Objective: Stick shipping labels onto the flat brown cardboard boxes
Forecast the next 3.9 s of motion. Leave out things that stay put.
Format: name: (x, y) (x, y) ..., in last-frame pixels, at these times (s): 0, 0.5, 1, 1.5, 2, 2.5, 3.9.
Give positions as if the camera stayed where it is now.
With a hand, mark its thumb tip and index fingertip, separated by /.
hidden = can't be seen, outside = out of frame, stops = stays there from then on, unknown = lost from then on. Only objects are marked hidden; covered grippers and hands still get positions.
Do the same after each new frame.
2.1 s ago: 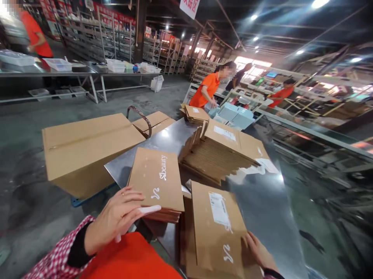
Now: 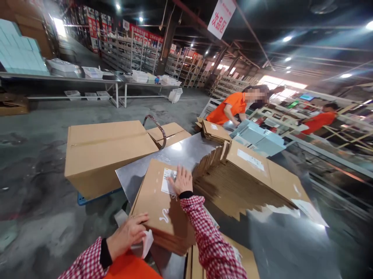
strip of white shipping labels: (145, 242) (142, 241) (145, 250) (123, 220) (135, 231) hidden (156, 244)
flat Sbeauty cardboard box: (161, 198) (169, 198) (188, 223) outside stops
flat Sbeauty cardboard box: hidden hidden (165, 201) (165, 201) (165, 201) (165, 201) (225, 247)
white shipping label: (169, 181) (172, 181) (190, 207) (241, 278) (241, 278) (241, 278) hidden
white shipping label: hidden hidden hidden hidden hidden (181, 190) (230, 226)
left hand: (146, 231)/(146, 233) (141, 231)/(140, 238) (148, 234)/(155, 230) (113, 228)/(118, 195) (138, 232)/(139, 220) unknown
right hand: (166, 177)/(174, 167) (192, 200)/(192, 203) unknown

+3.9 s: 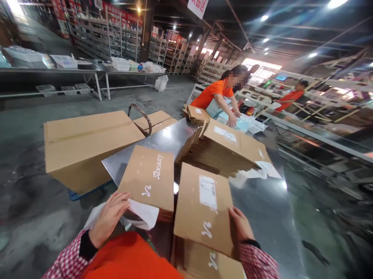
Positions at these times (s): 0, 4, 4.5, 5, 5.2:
strip of white shipping labels: (142, 214) hidden (144, 203) (145, 212) (131, 219)
white shipping label: hidden hidden (152, 185) (152, 166) (152, 166)
left hand: (128, 206)/(133, 205) (142, 207)/(139, 193) (138, 201)/(139, 197) (132, 203)/(137, 201) (133, 203)/(137, 202)

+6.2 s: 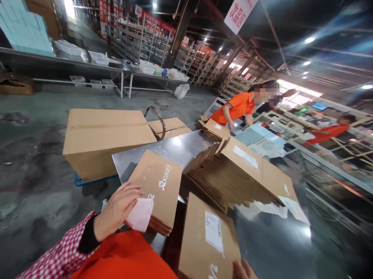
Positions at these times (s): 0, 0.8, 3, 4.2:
flat Sbeauty cardboard box: (170, 200) (210, 240) hidden hidden
flat Sbeauty cardboard box: (154, 184) (154, 184) (208, 245) (209, 234)
white shipping label: (172, 188) (211, 240) hidden hidden
left hand: (135, 199)/(144, 199) (138, 213)/(140, 204) (136, 204)/(143, 204) (134, 204)/(135, 193)

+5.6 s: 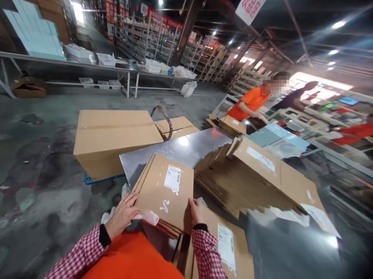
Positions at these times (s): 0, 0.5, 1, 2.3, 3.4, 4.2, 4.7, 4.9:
strip of white shipping labels: (147, 217) (141, 215) (138, 216) (141, 215) (147, 218) (135, 215) (139, 217) (146, 210)
flat brown cardboard box: hidden (165, 195) (165, 195) (165, 195) (224, 277) (233, 257) stops
white shipping label: hidden hidden hidden (171, 181) (226, 257) (231, 260) stops
left hand: (135, 210)/(140, 211) (134, 208)/(137, 208) (134, 222)/(136, 199) (139, 210)/(143, 210) (139, 215)/(142, 215) (137, 217)/(138, 208) (141, 206)/(142, 194) (135, 204)/(134, 209)

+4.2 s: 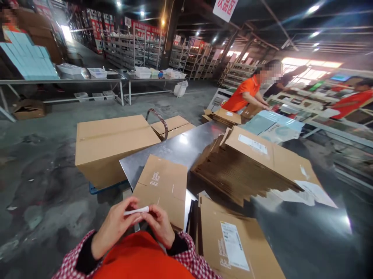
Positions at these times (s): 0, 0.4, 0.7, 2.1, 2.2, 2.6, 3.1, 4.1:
strip of white shipping labels: (137, 211) (141, 213) (148, 207) (150, 213) (150, 213) (143, 201) (144, 208) (144, 215)
flat brown cardboard box: (161, 188) (161, 188) (161, 188) (231, 244) (233, 245) (203, 198) stops
white shipping label: hidden hidden (169, 182) (236, 228) (238, 229) (240, 241) stops
left hand: (138, 211)/(139, 204) (142, 202)/(143, 192) (137, 202)/(138, 208) (145, 201)/(153, 202) (145, 201)/(153, 201) (130, 187)/(137, 177) (140, 209)/(142, 204) (138, 205)/(137, 212)
right hand: (142, 212)/(141, 212) (153, 202)/(150, 203) (180, 176)/(178, 177) unknown

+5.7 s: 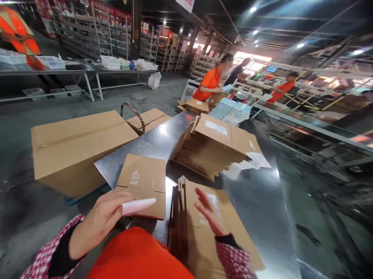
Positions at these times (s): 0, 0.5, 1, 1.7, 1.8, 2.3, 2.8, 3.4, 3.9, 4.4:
strip of white shipping labels: (138, 206) (122, 203) (125, 200) (136, 209) (137, 210) (135, 209) (141, 215) (128, 206) (125, 198) (128, 204)
flat brown cardboard box: (142, 183) (142, 183) (142, 183) (142, 183) (142, 183) (142, 183) (165, 190) (218, 213) stops
white shipping label: hidden hidden hidden (146, 171) (145, 173) (145, 173) (170, 178) (225, 220) stops
left hand: (123, 206)/(135, 203) (119, 206)/(120, 191) (125, 200)/(126, 189) (120, 206)/(124, 206) (123, 205)/(127, 206) (121, 204)/(126, 205) (124, 208)/(129, 209) (118, 203)/(123, 201) (123, 195)/(124, 195) (117, 204)/(117, 210)
right hand: (196, 206)/(196, 192) (125, 210)/(120, 208) (128, 200)/(128, 198) (147, 164)/(150, 160) (143, 171)/(147, 162) (154, 169)/(159, 165) (192, 186)/(192, 179) (146, 202)/(143, 197) (131, 196)/(130, 199) (149, 163)/(150, 163)

